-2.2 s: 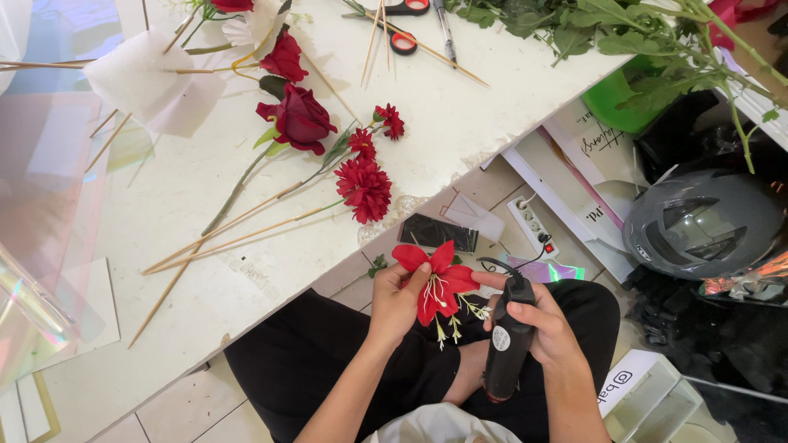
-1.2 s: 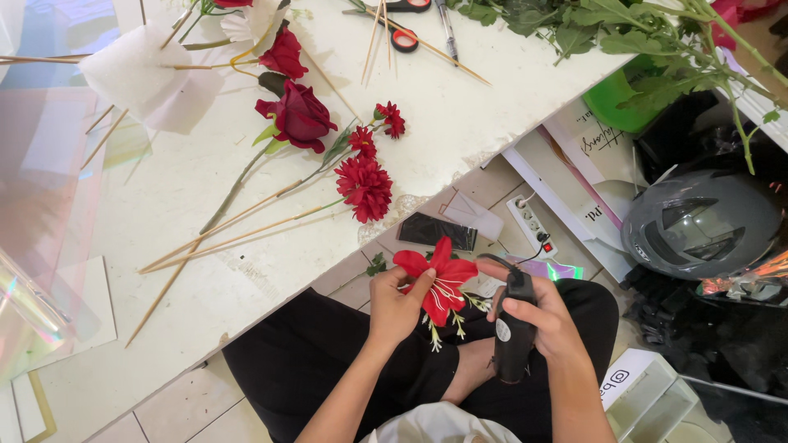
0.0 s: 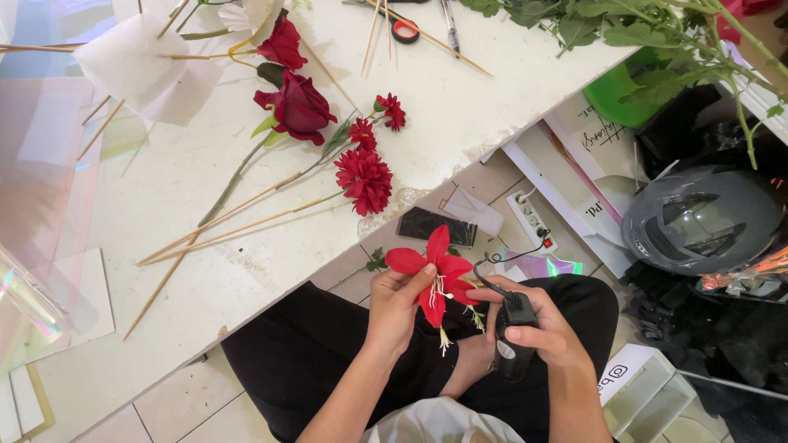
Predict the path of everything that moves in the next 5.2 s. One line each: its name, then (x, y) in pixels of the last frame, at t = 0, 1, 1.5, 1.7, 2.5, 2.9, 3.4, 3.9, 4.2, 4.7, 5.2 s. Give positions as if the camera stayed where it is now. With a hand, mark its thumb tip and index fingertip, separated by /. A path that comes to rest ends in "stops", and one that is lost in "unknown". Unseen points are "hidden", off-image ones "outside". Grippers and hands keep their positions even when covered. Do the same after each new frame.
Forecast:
black hot air gun: (515, 333) (505, 326) (519, 322) (519, 320) (502, 326) (511, 327) (522, 328) (507, 320) (502, 318) (496, 310) (525, 332)
left hand: (435, 275)/(436, 271) (432, 274)/(435, 279) (441, 288)/(442, 282) (440, 282)/(438, 278) (425, 272)/(429, 275) (429, 270)/(428, 270) (425, 268)/(424, 269) (430, 278)/(431, 258) (433, 279)/(437, 270) (444, 279)/(444, 255) (426, 263)/(425, 261)
right hand: (510, 339)/(482, 287) (487, 337)/(481, 333) (514, 334)/(480, 295) (509, 329)/(480, 297) (486, 328)/(472, 289) (508, 327)/(477, 289) (487, 349)/(470, 317) (483, 327)/(487, 322) (476, 333)/(471, 295) (468, 324)/(467, 285) (508, 339)/(487, 299)

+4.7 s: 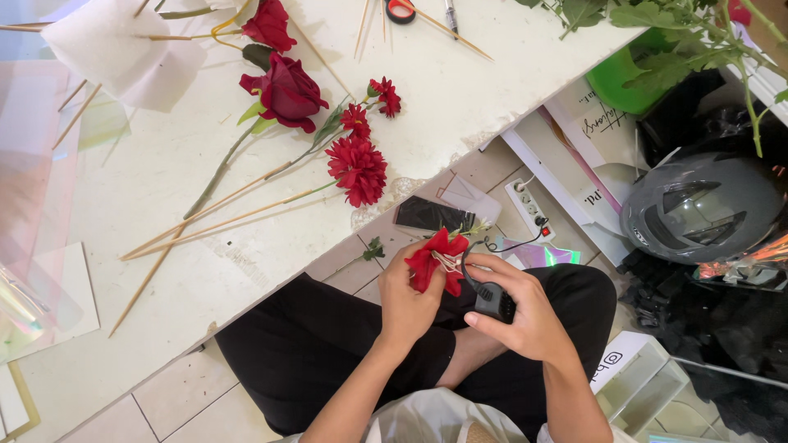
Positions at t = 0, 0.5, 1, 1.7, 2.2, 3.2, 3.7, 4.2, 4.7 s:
red artificial lily with white sprigs: (438, 260) (425, 256) (432, 266) (433, 264) (437, 264) (424, 255) (416, 253) stops
black hot air gun: (492, 305) (522, 329) (497, 325) (505, 323) (508, 320) (520, 320) (608, 303) (596, 295) (602, 299)
left hand: (440, 273)/(439, 249) (421, 256)/(420, 254) (431, 268)/(429, 264) (431, 275)/(427, 262) (435, 269)/(436, 265) (422, 262)/(417, 259) (412, 262)/(409, 256) (415, 264)/(413, 257) (407, 267)/(408, 258)
right hand: (464, 320)/(463, 279) (504, 337)/(483, 295) (479, 326)/(469, 268) (518, 311)/(478, 265) (518, 302)/(477, 268) (541, 303)/(513, 283) (728, 354)/(722, 293) (704, 344)/(701, 298) (728, 352)/(709, 299)

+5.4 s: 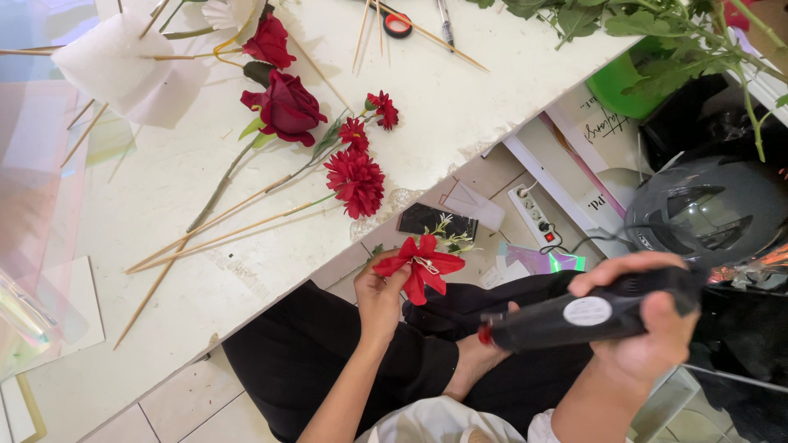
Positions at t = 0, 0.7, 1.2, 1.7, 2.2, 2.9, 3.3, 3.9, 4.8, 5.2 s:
red artificial lily with white sprigs: (419, 262) (429, 267) (427, 268) (438, 293) (444, 268) (454, 266) (453, 271) (454, 279) (442, 281) (429, 275)
black hot air gun: (589, 314) (503, 341) (526, 332) (508, 323) (502, 307) (518, 321) stops
left hand: (408, 271)/(408, 261) (420, 272)/(416, 263) (419, 272)/(415, 256) (437, 290)/(441, 268) (454, 291)/(432, 253) (447, 279)/(450, 265) (450, 285)/(455, 264) (448, 286)/(454, 287) (437, 284)/(442, 267) (423, 281)/(432, 272)
right hand: (659, 309)/(632, 273) (496, 321)/(467, 282) (542, 315)/(524, 286) (484, 352)/(475, 306) (476, 328)/(475, 281) (496, 330)/(484, 289) (485, 336)/(491, 330) (491, 328)/(499, 328) (488, 328)/(483, 293) (492, 328)/(483, 288)

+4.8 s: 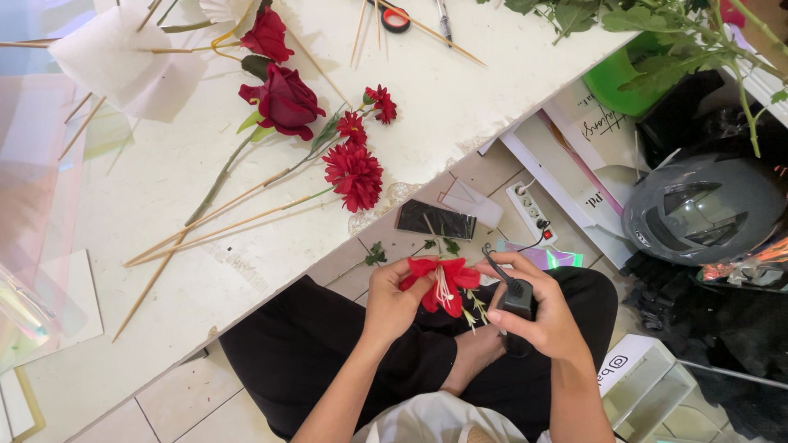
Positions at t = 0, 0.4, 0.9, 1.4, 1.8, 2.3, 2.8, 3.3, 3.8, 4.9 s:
red artificial lily with white sprigs: (441, 277) (427, 270) (431, 268) (453, 305) (430, 271) (461, 295) (484, 280) (447, 269) (435, 260) (427, 267)
black hot air gun: (516, 313) (518, 314) (509, 320) (515, 316) (517, 320) (505, 326) (506, 332) (520, 323) (527, 348) (606, 334)
left hand: (436, 279)/(441, 263) (422, 277)/(431, 268) (425, 278)/(434, 269) (443, 311)/(452, 312) (425, 277)/(430, 266) (459, 295)/(464, 284) (470, 307)/(472, 293) (440, 276)/(436, 263) (422, 268)/(422, 257) (407, 284)/(413, 283)
right hand: (486, 323)/(481, 288) (490, 322)/(481, 283) (483, 332)/(470, 289) (504, 315)/(488, 268) (486, 343)/(479, 320) (473, 347)/(473, 315) (493, 347)/(488, 341) (513, 335)/(490, 305) (532, 345)/(528, 328) (689, 359)/(625, 308)

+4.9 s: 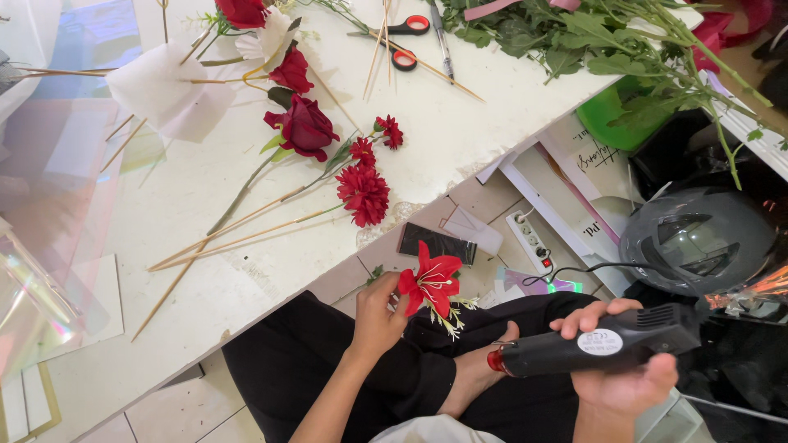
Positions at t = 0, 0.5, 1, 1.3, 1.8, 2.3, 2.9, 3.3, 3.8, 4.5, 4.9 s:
black hot air gun: (595, 343) (626, 314) (579, 288) (575, 284) (583, 289) (597, 300) (621, 328) (592, 336) (522, 346) (498, 338) (505, 340)
left hand: (407, 297)/(413, 297) (406, 298)/(414, 296) (411, 299)/(419, 299) (405, 298)/(413, 296) (411, 294)/(414, 298) (409, 301)/(415, 301) (417, 303)/(419, 305) (414, 291)/(424, 286) (419, 292)/(429, 290) (418, 296)/(419, 302) (421, 295)/(433, 285)
right hand: (670, 366)/(612, 319) (747, 364)/(679, 295) (665, 318)/(615, 266) (661, 312)/(610, 261) (666, 318)/(624, 264) (694, 339)/(636, 278) (734, 375)/(663, 303) (626, 349)/(612, 296) (497, 378)/(489, 310) (478, 375)/(467, 326) (488, 376)/(466, 315)

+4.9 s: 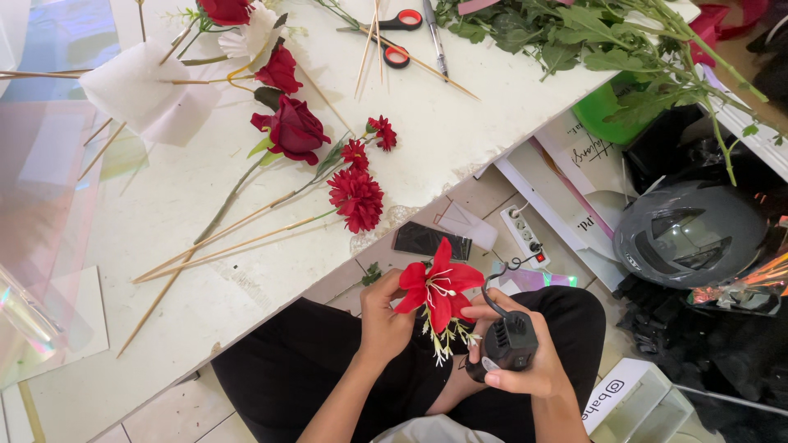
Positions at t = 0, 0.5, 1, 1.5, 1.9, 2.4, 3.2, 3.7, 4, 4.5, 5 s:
red artificial lily with white sprigs: (436, 283) (427, 280) (441, 298) (436, 292) (432, 282) (428, 278) stops
black hot air gun: (505, 345) (502, 344) (498, 345) (503, 342) (500, 339) (493, 335) (621, 335) (602, 329) (607, 327) stops
left hand: (418, 298)/(430, 289) (415, 302)/(419, 305) (420, 300)/(430, 297) (420, 305)/(430, 303) (415, 296)/(424, 291) (416, 301)/(421, 305) (402, 285)/(409, 277) stops
right hand: (488, 383)/(464, 320) (486, 385)/(462, 321) (477, 379)/(471, 298) (483, 369)/(469, 304) (483, 374)/(476, 293) (471, 365)/(465, 338) (742, 387)/(692, 319) (703, 374)/(656, 311) (726, 384)/(665, 311) (720, 384)/(658, 311) (722, 383)/(665, 309)

